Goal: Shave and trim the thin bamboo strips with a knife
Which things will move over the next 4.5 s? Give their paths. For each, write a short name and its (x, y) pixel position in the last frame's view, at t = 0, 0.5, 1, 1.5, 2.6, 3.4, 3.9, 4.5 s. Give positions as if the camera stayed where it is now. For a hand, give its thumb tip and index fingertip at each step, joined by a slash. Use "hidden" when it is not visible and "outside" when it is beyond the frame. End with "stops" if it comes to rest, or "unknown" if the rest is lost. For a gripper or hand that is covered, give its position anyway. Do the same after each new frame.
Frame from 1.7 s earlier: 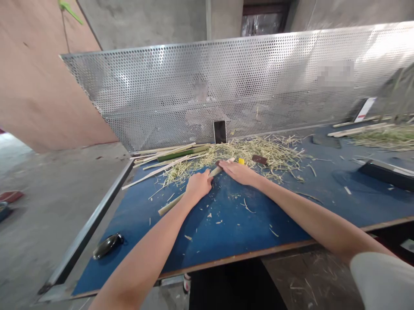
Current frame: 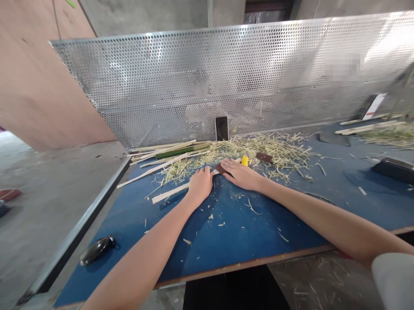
pale flat bamboo strip: (197, 181) (197, 181) (196, 181) (197, 181) (192, 179) (191, 176) (195, 168) (196, 173)
yellow utility knife: (245, 162) (245, 162) (242, 163) (243, 160) (244, 160) (231, 156) (233, 158) (231, 165)
left hand: (212, 173)/(209, 173) (211, 173)/(210, 174) (212, 173)/(210, 174) (210, 173)/(209, 175) (202, 170)/(201, 174) (202, 166)/(201, 167) (200, 165)/(202, 163) (203, 167)/(204, 168)
right hand: (222, 175)/(217, 164) (222, 179)/(214, 170) (232, 164)/(229, 162) (236, 161)/(235, 162) (241, 164)/(241, 156) (234, 161)/(227, 152) (232, 163)/(233, 160) (229, 169)/(230, 167)

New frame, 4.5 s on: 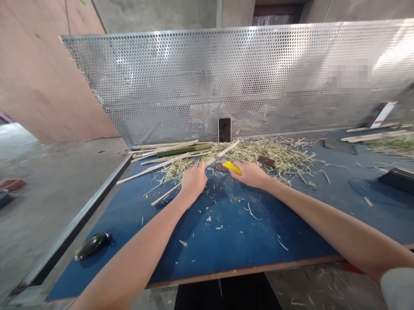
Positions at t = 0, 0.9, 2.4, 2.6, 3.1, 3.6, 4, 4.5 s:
pale flat bamboo strip: (196, 173) (192, 176) (194, 173) (195, 173) (203, 164) (199, 172) (194, 179) (201, 184)
yellow utility knife: (232, 167) (244, 153) (236, 163) (236, 161) (256, 147) (253, 148) (256, 144) (249, 146)
left hand: (203, 167)/(205, 169) (203, 169)/(204, 171) (202, 167)/(203, 170) (202, 166)/(203, 168) (201, 166)/(205, 165) (205, 168)/(206, 171) (205, 169)/(202, 180) (202, 170)/(200, 180)
right hand: (229, 171)/(231, 169) (240, 153)/(248, 163) (230, 165)/(240, 173) (231, 163)/(240, 171) (251, 146)/(256, 158) (248, 148)/(254, 158) (252, 147)/(255, 143) (249, 150)/(246, 150)

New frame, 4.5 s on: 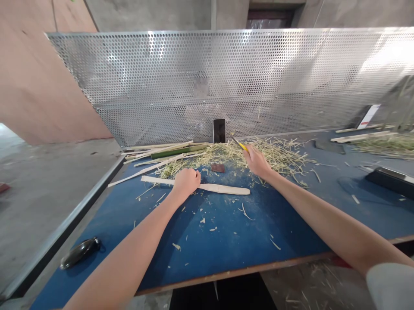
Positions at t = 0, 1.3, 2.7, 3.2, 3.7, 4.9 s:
pale flat bamboo strip: (195, 185) (187, 179) stops
yellow utility knife: (243, 147) (228, 174) (226, 173) (227, 175) (227, 176) (231, 174)
right hand: (243, 151)/(241, 151) (225, 175)/(223, 176) (223, 174)/(222, 179) (226, 175)/(220, 177) (227, 176)/(222, 176) (227, 175)/(228, 175)

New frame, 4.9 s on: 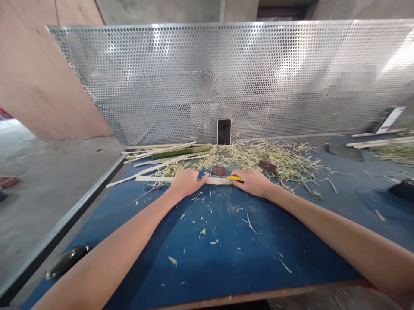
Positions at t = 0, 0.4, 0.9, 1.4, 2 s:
left hand: (208, 175)/(195, 185) (201, 171)/(195, 180) (206, 174)/(196, 184) (207, 173)/(198, 175) (207, 174)/(200, 175)
right hand: (231, 180)/(232, 179) (231, 176)/(236, 181) (229, 178)/(236, 182) (233, 172)/(239, 182) (236, 170)/(243, 182)

